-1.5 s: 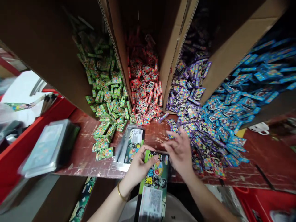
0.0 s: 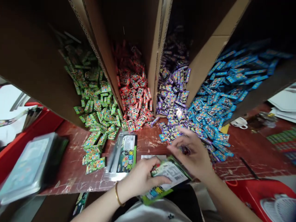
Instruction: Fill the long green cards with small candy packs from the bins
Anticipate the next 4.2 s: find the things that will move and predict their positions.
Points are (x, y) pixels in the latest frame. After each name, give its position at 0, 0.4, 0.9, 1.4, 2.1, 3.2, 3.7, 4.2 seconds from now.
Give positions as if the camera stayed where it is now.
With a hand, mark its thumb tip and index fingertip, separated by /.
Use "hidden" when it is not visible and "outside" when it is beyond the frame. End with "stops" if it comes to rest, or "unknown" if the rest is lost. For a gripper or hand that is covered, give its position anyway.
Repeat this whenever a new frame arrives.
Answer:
long green printed card in clear sleeve: (164, 179) (156, 190) (154, 193) (157, 193) (158, 192) hidden (275, 146) (289, 148)
left hand: (168, 181)/(165, 167) (156, 172)/(152, 161) (154, 164)/(152, 161) (157, 159)/(158, 165) (156, 157)/(159, 161) unknown
right hand: (175, 153)/(180, 133) (167, 167)/(172, 156) (165, 164)/(177, 149) (166, 159)/(167, 147) (161, 158)/(162, 161) unknown

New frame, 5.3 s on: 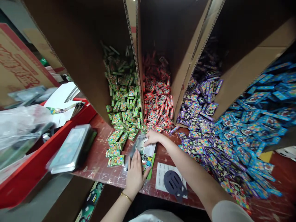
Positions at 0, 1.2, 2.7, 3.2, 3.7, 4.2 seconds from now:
long green printed card in clear sleeve: (147, 155) (173, 180) (108, 191) (139, 174) (160, 176) (152, 172)
small green candy pack: (115, 146) (115, 146) (115, 143) (160, 140) (178, 158) hidden
left hand: (149, 166)/(140, 152) (169, 170)/(166, 176) (111, 177)/(110, 186) (138, 160)/(140, 166) (159, 160)/(159, 169) (153, 157)/(154, 160)
right hand: (144, 146)/(148, 143) (183, 162)/(184, 157) (117, 148)/(113, 140) (160, 145)/(162, 133) (175, 154)/(172, 151) (162, 136)/(161, 136)

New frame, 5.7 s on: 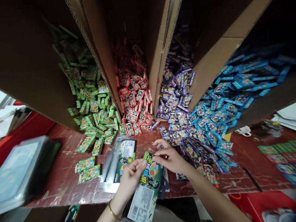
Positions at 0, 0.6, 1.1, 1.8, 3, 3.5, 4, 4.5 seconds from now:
long green printed card in clear sleeve: (147, 188) (138, 180) (148, 186) (158, 184) (152, 190) (150, 198) (153, 204) (152, 201)
small purple candy pack: (164, 132) (165, 125) (154, 148) (170, 154) hidden hidden hidden hidden
small blue candy pack: hidden hidden hidden hidden (158, 139) (155, 155) (155, 158) (152, 157)
left hand: (147, 161)/(147, 166) (136, 158)/(137, 160) (147, 160)/(152, 158) (157, 162)/(158, 157) (150, 164)/(153, 161) (146, 168)/(150, 164) (147, 172)/(152, 169) (146, 171)/(150, 170)
right hand: (156, 154)/(154, 156) (162, 127)/(162, 121) (157, 144)/(154, 141) (166, 157)/(165, 156) (164, 143)/(169, 139) (157, 153)/(153, 147) (159, 155)/(156, 151) (154, 154)/(152, 150)

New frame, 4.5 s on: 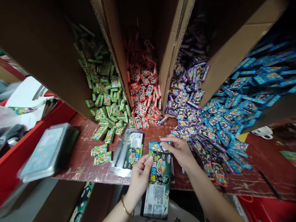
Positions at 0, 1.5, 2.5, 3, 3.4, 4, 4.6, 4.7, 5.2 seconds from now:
long green printed card in clear sleeve: (158, 185) (160, 192) (139, 196) (139, 197) (140, 196) (151, 181) (156, 153) (162, 157) (161, 187)
left hand: (153, 158)/(157, 159) (159, 161)/(159, 161) (147, 163)/(146, 162) (148, 163)/(147, 163) (148, 163)/(146, 163) (161, 156)/(155, 147) (144, 138)/(133, 124) (159, 154)/(145, 127) (166, 175)/(154, 155)
right hand: (162, 145)/(160, 141) (166, 166)/(166, 163) (163, 157)/(162, 157) (161, 157)/(158, 146) (161, 156)/(162, 148) (158, 149)/(161, 135) (172, 169)/(172, 145) (178, 170)/(178, 146) (178, 164)/(186, 156)

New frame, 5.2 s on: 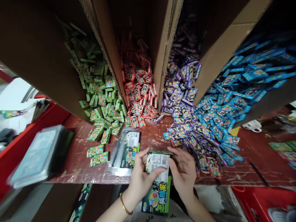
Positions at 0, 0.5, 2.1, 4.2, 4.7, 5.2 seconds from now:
long green printed card in clear sleeve: (157, 183) (152, 191) (158, 188) outside outside hidden
left hand: (162, 170)/(149, 153) (151, 161)/(146, 157) (156, 155)/(157, 159) unknown
right hand: (172, 159)/(180, 151) (164, 162)/(170, 153) (163, 153)/(166, 156) outside unknown

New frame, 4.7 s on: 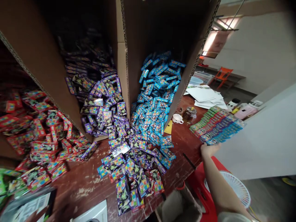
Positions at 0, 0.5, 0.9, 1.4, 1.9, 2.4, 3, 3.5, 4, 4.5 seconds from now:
long green printed card in clear sleeve: (35, 208) (35, 208) outside outside outside outside outside hidden hidden outside

